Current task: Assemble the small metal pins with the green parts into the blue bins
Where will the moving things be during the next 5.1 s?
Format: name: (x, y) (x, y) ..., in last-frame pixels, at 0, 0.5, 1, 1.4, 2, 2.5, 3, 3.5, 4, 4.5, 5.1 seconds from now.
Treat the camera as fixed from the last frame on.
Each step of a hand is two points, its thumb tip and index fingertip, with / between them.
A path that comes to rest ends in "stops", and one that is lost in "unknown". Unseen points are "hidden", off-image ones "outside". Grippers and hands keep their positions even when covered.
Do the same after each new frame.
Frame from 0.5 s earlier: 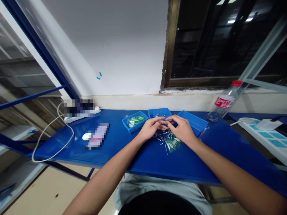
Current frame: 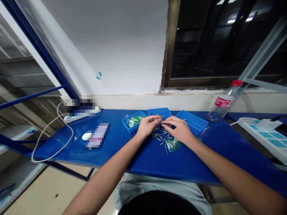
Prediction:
left hand: (162, 120)/(161, 117) (163, 127)/(162, 113) (164, 124)/(159, 112) (164, 123)/(162, 114) (164, 122)/(162, 115) (158, 119)/(159, 117) (158, 119)/(160, 118) (159, 119)/(161, 119) (163, 123)/(162, 121) (162, 126)/(163, 125) (163, 125)/(163, 120)
right hand: (164, 125)/(162, 123) (165, 125)/(165, 127) (164, 124)/(164, 126) (165, 124)/(164, 124) (165, 123)/(165, 123) (166, 120)/(165, 122) (163, 127)/(159, 127) (163, 128)/(161, 129) (167, 123)/(164, 123) stops

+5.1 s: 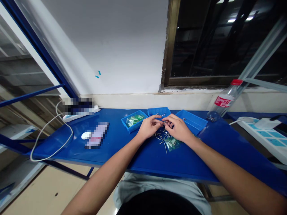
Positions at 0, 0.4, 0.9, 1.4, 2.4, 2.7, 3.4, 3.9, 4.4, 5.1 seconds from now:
small clear bag of green parts: (172, 143) (172, 143) (172, 143) (172, 143) (172, 143) (172, 143) (168, 130) (165, 120) (165, 122) (163, 117)
small metal pin: (164, 122) (162, 122) (163, 122) (163, 122) (175, 113) hidden hidden hidden hidden hidden
left hand: (163, 124)/(163, 119) (161, 125)/(163, 124) (163, 124)/(162, 122) (163, 124)/(163, 123) (165, 125)/(165, 121) (172, 145)/(175, 132) (169, 136)/(171, 127) (164, 124)/(163, 117) (165, 127)/(168, 118) (163, 120)/(161, 116)
right hand: (166, 124)/(162, 123) (165, 124)/(162, 124) (165, 125)/(163, 122) (165, 123)/(163, 123) (176, 116)/(174, 114) (178, 116)/(180, 118) (174, 117)/(174, 117) (165, 122)/(163, 116) (167, 119)/(167, 113) (166, 120)/(166, 117)

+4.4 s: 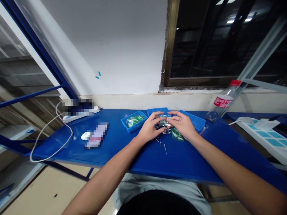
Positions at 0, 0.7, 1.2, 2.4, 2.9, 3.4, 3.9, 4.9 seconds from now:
small clear bag of green parts: (165, 122) (162, 118) (162, 118) (161, 118) (161, 118) (163, 118) (161, 117) hidden
left hand: (165, 127)/(167, 119) (163, 121)/(161, 117) (165, 124)/(164, 119) (163, 121)/(161, 116) (162, 122)/(163, 119) (164, 122)/(162, 123) (162, 120)/(161, 122) (141, 117)/(143, 117)
right hand: (167, 119)/(167, 114) (166, 120)/(165, 118) (163, 125)/(163, 120) (165, 121)/(166, 118) (164, 123)/(163, 120) (166, 121)/(168, 118) (165, 121)/(166, 117) (165, 128)/(162, 128)

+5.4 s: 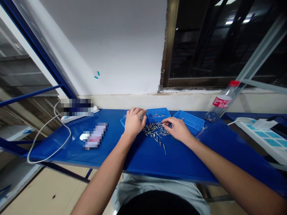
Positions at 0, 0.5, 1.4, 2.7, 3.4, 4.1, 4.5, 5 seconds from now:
small metal pin: (163, 124) (163, 117) (161, 122) (162, 124) (163, 119) hidden hidden hidden
left hand: (145, 116)/(148, 113) (160, 124)/(164, 118) (161, 122)/(161, 117) (161, 127)/(161, 114) (162, 122)/(160, 113) (168, 141)/(170, 129) (162, 131)/(164, 129) (160, 126)/(162, 125)
right hand: (164, 125)/(162, 123) (166, 119)/(163, 117) (164, 124)/(161, 119) (163, 123)/(162, 124) (163, 120)/(164, 121) (175, 114)/(173, 114) (173, 114)/(171, 115) (166, 120)/(165, 119)

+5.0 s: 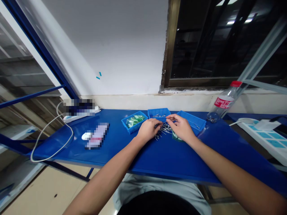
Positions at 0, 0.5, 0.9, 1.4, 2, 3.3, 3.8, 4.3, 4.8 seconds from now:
small metal pin: (165, 122) (164, 124) (164, 121) (161, 122) (164, 125) (162, 120) (162, 122) (163, 121) (170, 115)
left hand: (161, 126)/(163, 125) (162, 125)/(164, 124) (163, 124)/(164, 119) (161, 123)/(158, 111) (162, 128)/(163, 111) (158, 118)/(160, 117) (162, 125)/(160, 112) (162, 123)/(162, 113) (163, 126)/(164, 121)
right hand: (168, 120)/(166, 120) (166, 126)/(165, 125) (167, 123)/(165, 122) (164, 125)/(161, 122) (166, 126)/(166, 127) (165, 121)/(164, 123) (163, 123)/(163, 122) (165, 122)/(163, 123) (168, 118)/(167, 120)

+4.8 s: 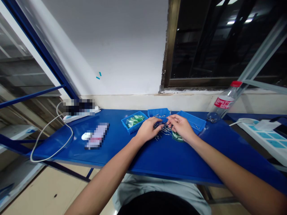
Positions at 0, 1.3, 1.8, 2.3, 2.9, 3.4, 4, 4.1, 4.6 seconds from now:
small metal pin: hidden hidden hidden (162, 122) (163, 121) (163, 120) (165, 114) (165, 116) (164, 120)
left hand: (163, 126)/(164, 121) (159, 123)/(161, 119) (164, 123)/(163, 118) (161, 125)/(160, 121) (162, 123)/(160, 119) (163, 122)/(162, 113) (165, 133)/(167, 128) (165, 133)/(166, 129) (161, 131)/(166, 131)
right hand: (168, 118)/(167, 120) (164, 125)/(162, 123) (166, 123)/(164, 121) (163, 124)/(162, 123) (165, 123)/(165, 125) (163, 124)/(162, 125) (167, 116)/(166, 121) (166, 117)/(166, 123) (164, 120)/(166, 127)

